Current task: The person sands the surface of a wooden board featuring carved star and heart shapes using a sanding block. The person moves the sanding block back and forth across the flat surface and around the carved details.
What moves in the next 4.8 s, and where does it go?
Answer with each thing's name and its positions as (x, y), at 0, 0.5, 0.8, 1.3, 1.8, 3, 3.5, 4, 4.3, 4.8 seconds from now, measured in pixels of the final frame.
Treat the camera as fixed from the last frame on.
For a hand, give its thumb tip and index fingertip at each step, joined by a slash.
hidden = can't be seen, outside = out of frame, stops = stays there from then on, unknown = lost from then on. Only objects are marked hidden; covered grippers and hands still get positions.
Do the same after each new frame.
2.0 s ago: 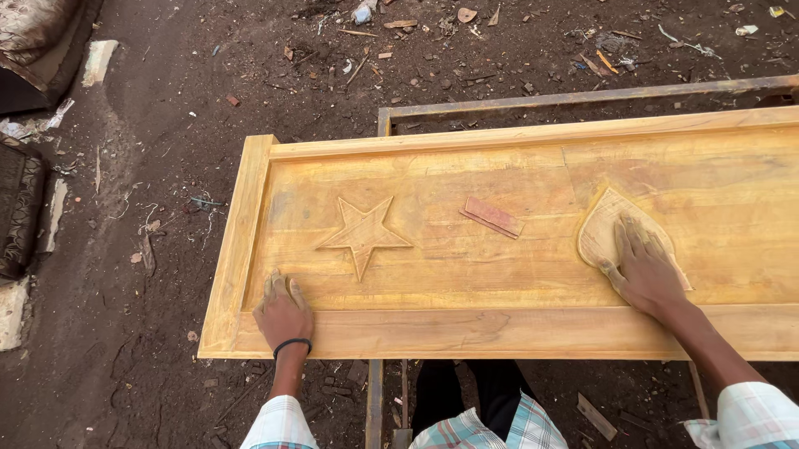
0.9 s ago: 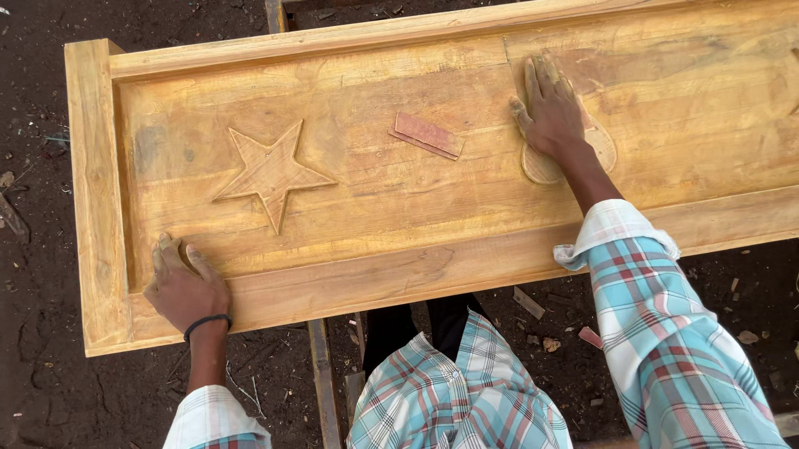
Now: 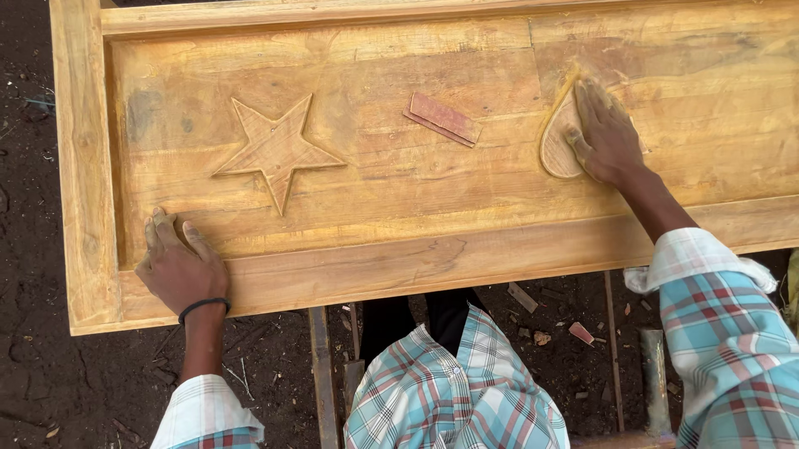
reddish folded sandpaper piece: hidden hidden (604, 95) hidden hidden (631, 101) (631, 101) (631, 101) (634, 103) (552, 93)
left hand: (186, 224)/(165, 213) (182, 222)/(167, 213) (181, 220)/(161, 210) (182, 214)/(160, 204) (181, 213)/(166, 205) (167, 217)/(146, 204) (178, 207)/(168, 190) (622, 117)/(611, 97) (627, 113)/(605, 90) (539, 102)/(567, 84)
right hand: (559, 124)/(573, 79) (555, 133)/(565, 87) (551, 80)/(571, 40) (536, 89)/(550, 47) (609, 74)/(634, 39) (539, 117)/(553, 79) (682, 165)/(691, 144) (703, 171)/(721, 153) (693, 176)/(714, 160) (686, 182)/(708, 165)

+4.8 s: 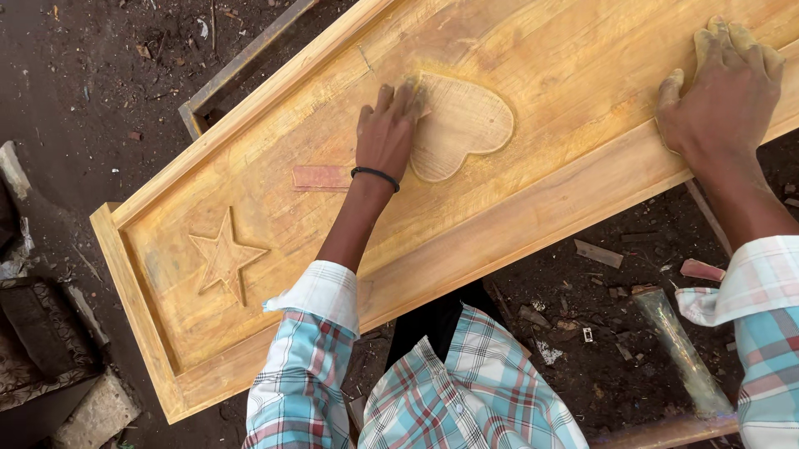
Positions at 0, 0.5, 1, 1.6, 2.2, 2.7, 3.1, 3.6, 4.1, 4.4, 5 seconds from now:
reddish folded sandpaper piece: (402, 107) (425, 143) (421, 149) (400, 101) (426, 113) (413, 64) (435, 130) (430, 99) (415, 68) (431, 124) (435, 131)
left hand: (402, 118)/(419, 85) (416, 161)/(433, 129) (412, 165)/(429, 131) (394, 121)/(416, 80) (415, 143)/(431, 100) (403, 106)/(413, 53) (431, 156)/(440, 114) (427, 134)/(434, 89) (416, 100)/(422, 51) (431, 149)/(438, 105) (437, 164)/(442, 119)
right hand: (683, 90)/(714, 48) (684, 82)/(726, 44) (677, 88)/(719, 52) (669, 95)/(719, 61) (669, 94)/(704, 73) (673, 91)/(697, 81) (682, 89)/(701, 78) (665, 91)/(698, 82) (662, 98)/(700, 66) (670, 92)/(699, 77) (664, 95)/(704, 79)

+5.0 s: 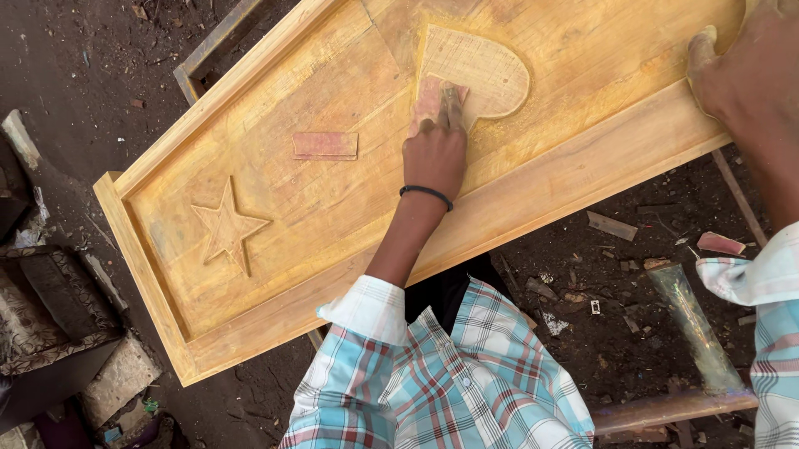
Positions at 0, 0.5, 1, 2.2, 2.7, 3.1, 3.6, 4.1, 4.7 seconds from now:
reddish folded sandpaper piece: (438, 105) (408, 53) (404, 144) (410, 39) (421, 40) (429, 71) (425, 64) (404, 24) (419, 37)
left hand: (443, 141)/(445, 90) (414, 91)/(416, 42) (410, 179)/(413, 133) (416, 68)/(429, 18) (420, 72)/(438, 20) (429, 93)/(446, 45) (419, 89)/(429, 48) (417, 57)/(424, 16) (424, 79)/(450, 29)
right hand: (706, 46)/(757, 21) (696, 42)/(744, 27) (714, 36)/(733, 36) (708, 33)/(743, 25) (714, 36)/(747, 20) (710, 31)/(746, 22) (713, 26)/(738, 17) (717, 25)/(750, 8) (710, 36)/outside

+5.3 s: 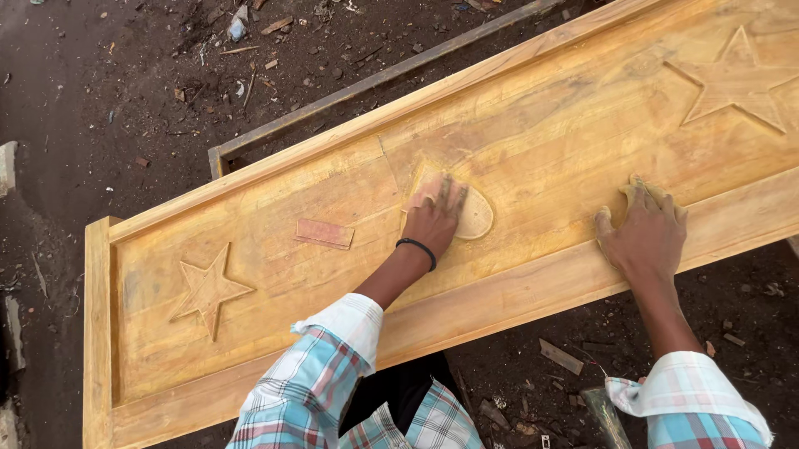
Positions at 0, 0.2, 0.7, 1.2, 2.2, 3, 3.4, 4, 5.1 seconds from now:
reddish folded sandpaper piece: (433, 193) (435, 184) (412, 213) (396, 235) (394, 234) (373, 212) (382, 243) (384, 179) (392, 179)
left hand: (444, 217)/(468, 186) (444, 218)/(462, 187) (412, 237)/(436, 205) (394, 251)/(420, 217) (389, 251)/(416, 220) (375, 238)/(392, 207) (381, 269)/(400, 233) (384, 200)/(405, 168) (395, 198)/(414, 165)
right hand: (602, 211)/(637, 180) (604, 209)/(642, 177) (604, 205)/(635, 173) (610, 202)/(643, 168) (615, 200)/(645, 164) (619, 200)/(643, 168) (618, 201)/(646, 167) stops

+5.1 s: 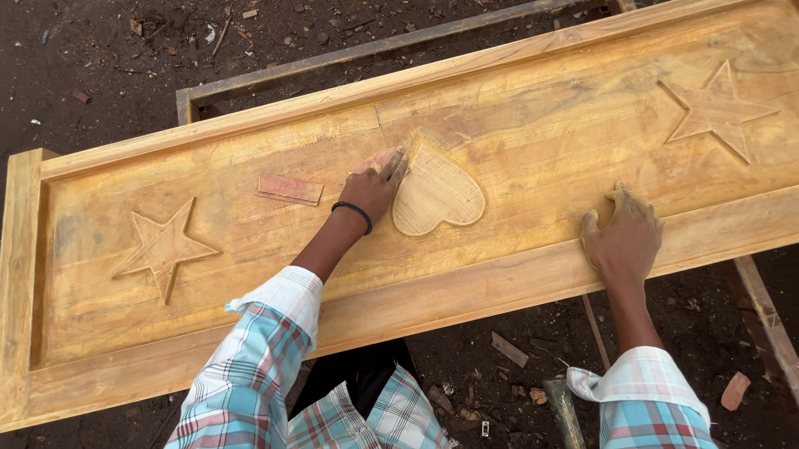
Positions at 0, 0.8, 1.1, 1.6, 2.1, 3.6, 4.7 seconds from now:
reddish folded sandpaper piece: (381, 166) (365, 218) (387, 151) (372, 185) (381, 155) (379, 163) (372, 184)
left hand: (381, 186)/(404, 155) (361, 237)/(386, 206) (390, 171)/(413, 141) (377, 204)/(399, 172) (385, 178)/(405, 144) (382, 189)/(400, 162) (373, 211)/(393, 182)

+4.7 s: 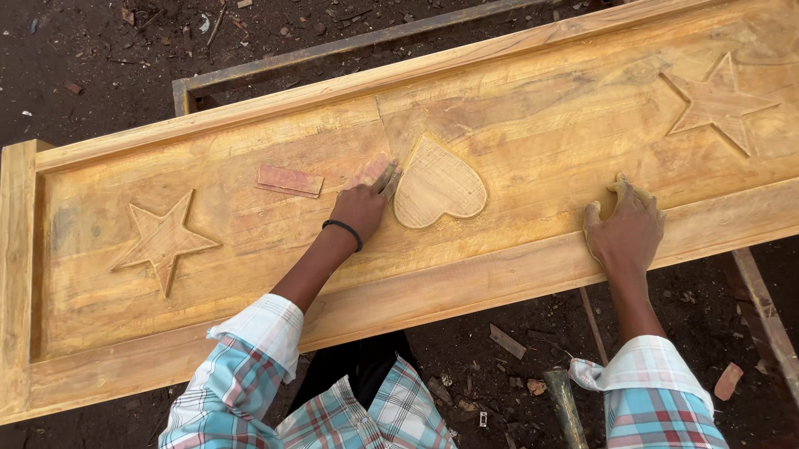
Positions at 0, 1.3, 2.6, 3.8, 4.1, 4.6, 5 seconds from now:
reddish folded sandpaper piece: (373, 175) (361, 214) (371, 183) (387, 154) (403, 135) (393, 226) (428, 178)
left hand: (374, 202)/(394, 172) (360, 241)/(386, 209) (372, 206)/(394, 176) (392, 178)/(412, 150) (401, 161)/(423, 128) (407, 266)/(414, 221) (453, 189)/(443, 178)

